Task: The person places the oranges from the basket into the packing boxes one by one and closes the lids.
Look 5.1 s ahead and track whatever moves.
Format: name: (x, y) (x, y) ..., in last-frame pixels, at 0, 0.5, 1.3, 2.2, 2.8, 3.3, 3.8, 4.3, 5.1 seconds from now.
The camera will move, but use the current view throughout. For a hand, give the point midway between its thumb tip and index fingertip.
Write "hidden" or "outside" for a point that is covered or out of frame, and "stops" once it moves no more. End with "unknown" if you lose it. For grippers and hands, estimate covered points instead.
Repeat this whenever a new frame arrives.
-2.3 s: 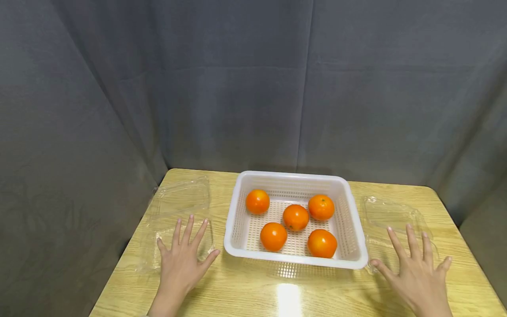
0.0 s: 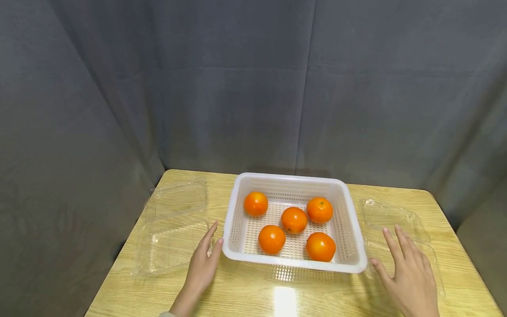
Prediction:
left hand: (222, 226) (228, 225) (228, 229) (230, 235) stops
right hand: (371, 237) (368, 236) (343, 228) (321, 227) (301, 216) (291, 220) (286, 222) (287, 224) (288, 217)

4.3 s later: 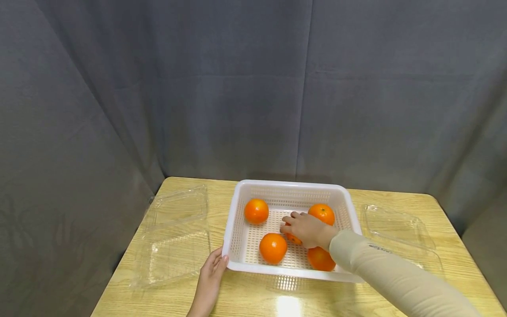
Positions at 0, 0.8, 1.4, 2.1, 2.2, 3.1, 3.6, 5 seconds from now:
orange: (294, 234) (295, 226) (311, 220) (346, 230) (352, 230) (391, 233) (395, 244) (382, 258)
right hand: (288, 231) (289, 224) (304, 220) (335, 229) (340, 229) (376, 232) (382, 242) (371, 253)

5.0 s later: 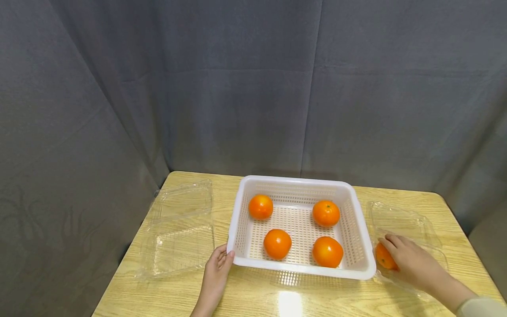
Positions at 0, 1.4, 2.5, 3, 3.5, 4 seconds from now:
orange: (387, 256) (395, 263) stops
right hand: (375, 251) (380, 246) (350, 228) (338, 226) (327, 217) (322, 208)

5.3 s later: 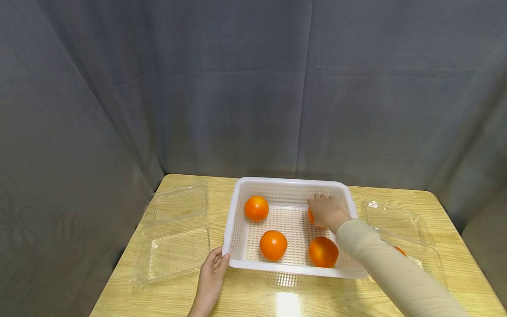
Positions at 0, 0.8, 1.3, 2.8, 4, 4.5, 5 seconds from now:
orange: (316, 215) (317, 216) (316, 216) (326, 217) (345, 227) (357, 229) (369, 234)
right hand: (312, 210) (312, 210) (310, 210) (316, 215) (336, 226) (347, 228) (357, 232)

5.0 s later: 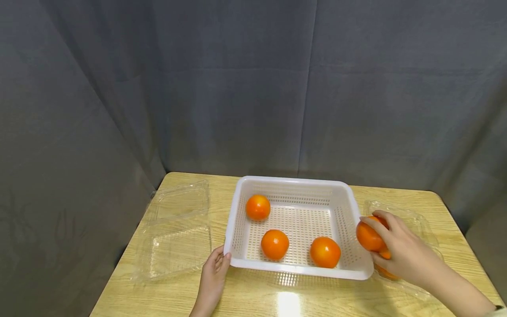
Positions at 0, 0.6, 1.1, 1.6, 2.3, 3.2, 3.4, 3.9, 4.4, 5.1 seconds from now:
orange: (372, 234) (390, 238) (403, 246) (415, 251) (431, 262) (426, 270) (425, 270) (420, 271) (419, 272) (424, 274)
right hand: (360, 233) (370, 235) (382, 242) (399, 248) (417, 256) (412, 263) (410, 264) (405, 263) (405, 263) (405, 255)

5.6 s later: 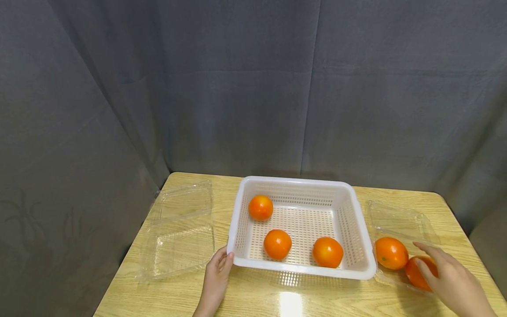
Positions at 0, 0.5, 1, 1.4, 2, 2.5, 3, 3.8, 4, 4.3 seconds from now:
left hand: (236, 243) (236, 243) (236, 242) (236, 243) (236, 243) (233, 238) (234, 236) (277, 239) (288, 242) (300, 243)
right hand: (405, 246) (395, 239) (378, 233) (371, 233) (362, 235) stops

